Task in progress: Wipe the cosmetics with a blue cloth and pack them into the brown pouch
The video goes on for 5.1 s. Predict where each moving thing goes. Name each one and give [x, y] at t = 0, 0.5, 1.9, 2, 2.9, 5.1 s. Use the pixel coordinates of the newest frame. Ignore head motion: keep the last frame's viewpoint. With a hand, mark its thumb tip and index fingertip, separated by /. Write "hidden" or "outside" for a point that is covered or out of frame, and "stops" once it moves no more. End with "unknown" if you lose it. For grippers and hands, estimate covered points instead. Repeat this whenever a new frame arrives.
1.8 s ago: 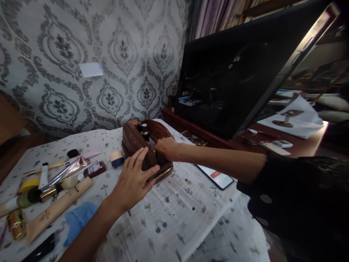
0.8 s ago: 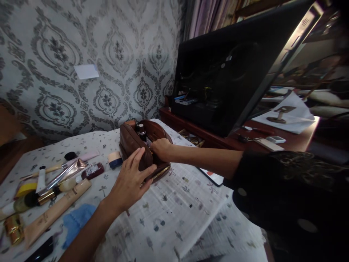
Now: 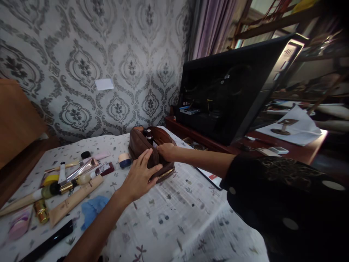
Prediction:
blue cloth: [93, 209] [93, 209] [93, 209] [93, 209] [93, 209] [107, 206]
left hand: [154, 174]/[161, 167] [154, 175]/[162, 166] [154, 175]/[161, 166] [154, 175]/[161, 166] [153, 175]/[161, 166] [109, 218]/[110, 197]

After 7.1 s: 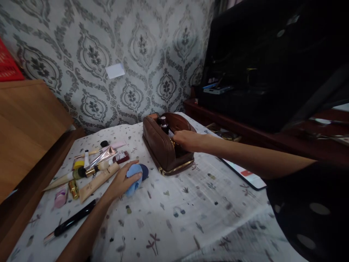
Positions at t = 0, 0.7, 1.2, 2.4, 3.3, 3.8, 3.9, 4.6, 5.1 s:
blue cloth: [133, 178] [126, 181] [121, 184] hidden [120, 207] [129, 206] stops
cream jar with navy lid: [142, 172] [142, 169] [138, 172] [135, 190] [138, 176] stops
left hand: [140, 172]/[139, 162] [131, 166]/[132, 174] [130, 170]/[133, 167] [134, 174]/[140, 173] [130, 187]/[140, 164] [134, 183]/[136, 163] [135, 184]/[136, 163] [133, 178]/[134, 167] [137, 183]/[137, 164]
right hand: [180, 142]/[174, 144] [140, 181]/[139, 160] [133, 184]/[134, 166] [134, 199]/[131, 185] [135, 181]/[136, 168] [137, 174]/[135, 172] [138, 170]/[135, 170] [135, 184]/[134, 169] [139, 171]/[138, 168]

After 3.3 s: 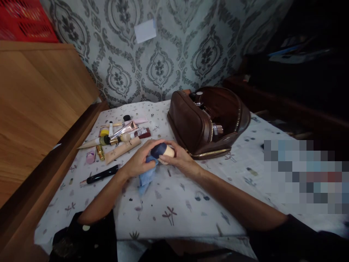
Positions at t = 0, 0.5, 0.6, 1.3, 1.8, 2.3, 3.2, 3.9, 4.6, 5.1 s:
blue cloth: [147, 176] [157, 178] [157, 178] [157, 178] [157, 178] [157, 178] [149, 146] [151, 172] stops
cream jar with navy lid: [163, 152] [161, 152] [162, 152] [161, 151] [163, 152] [162, 152] [161, 156] [165, 149] [159, 157] [155, 157]
left hand: [153, 161]/[166, 141] [158, 159]/[161, 139] [158, 159]/[161, 140] [157, 153]/[157, 143] [160, 159]/[161, 141] [154, 145]/[150, 137] [154, 147]/[156, 147] [142, 179]/[145, 160] [163, 160]/[161, 146] [159, 158]/[157, 147]
right hand: [159, 157]/[160, 145] [162, 150]/[159, 148] [164, 146]/[159, 147] [159, 159]/[159, 145] [165, 148]/[162, 145] [160, 156]/[161, 146] [158, 170]/[159, 146] [159, 159]/[166, 142] [157, 170]/[160, 147] [230, 106]/[219, 111]

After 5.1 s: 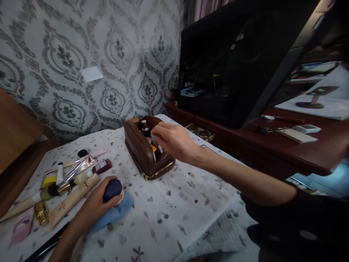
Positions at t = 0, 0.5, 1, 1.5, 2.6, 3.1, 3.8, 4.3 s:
cream jar with navy lid: [114, 192] [113, 194] [112, 194] [114, 187] [158, 147] [162, 151] [160, 155] hidden
left hand: [117, 192]/[116, 180] [117, 194]/[116, 181] [116, 194]/[115, 181] [118, 188]/[115, 173] [158, 155]/[154, 148] [161, 161]/[163, 151] [165, 152]/[163, 146] [165, 152]/[162, 147]
right hand: [154, 137]/[151, 140] [160, 149]/[160, 149] [161, 140]/[151, 133] [165, 141]/[154, 126] [164, 142]/[155, 130] [168, 144]/[155, 128] [171, 148]/[171, 134] [172, 149]/[168, 138]

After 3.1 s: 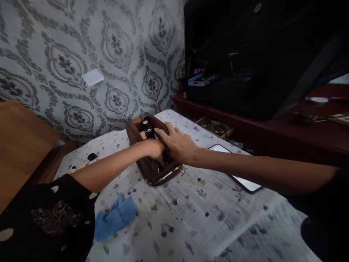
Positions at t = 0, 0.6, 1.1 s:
left hand: [164, 167]/[167, 154] [168, 156]/[166, 149] [168, 157]/[166, 150]
right hand: [171, 148]/[155, 131] [173, 152]/[174, 135] [175, 154]/[171, 140]

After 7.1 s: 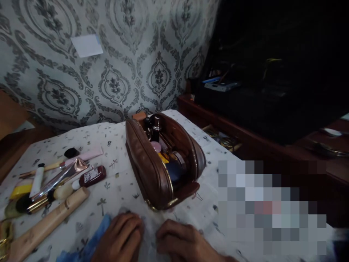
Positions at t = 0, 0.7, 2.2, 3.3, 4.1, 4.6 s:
blue cloth: [90, 244] [90, 244] [90, 244] [83, 261] [106, 236] [107, 232]
dark red bottle with white cap: [92, 177] [92, 177] [119, 195] [123, 204] [123, 218] [120, 222]
left hand: [134, 235]/[142, 233] [98, 209]/[100, 213] [106, 220]/[107, 202] [79, 258]/outside [91, 237]/[102, 223] [89, 258]/outside
right hand: [167, 254]/outside [111, 226]/[105, 222] [121, 212]/[113, 199] [94, 245]/[107, 212] [101, 231]/[100, 210] [92, 246]/[99, 223]

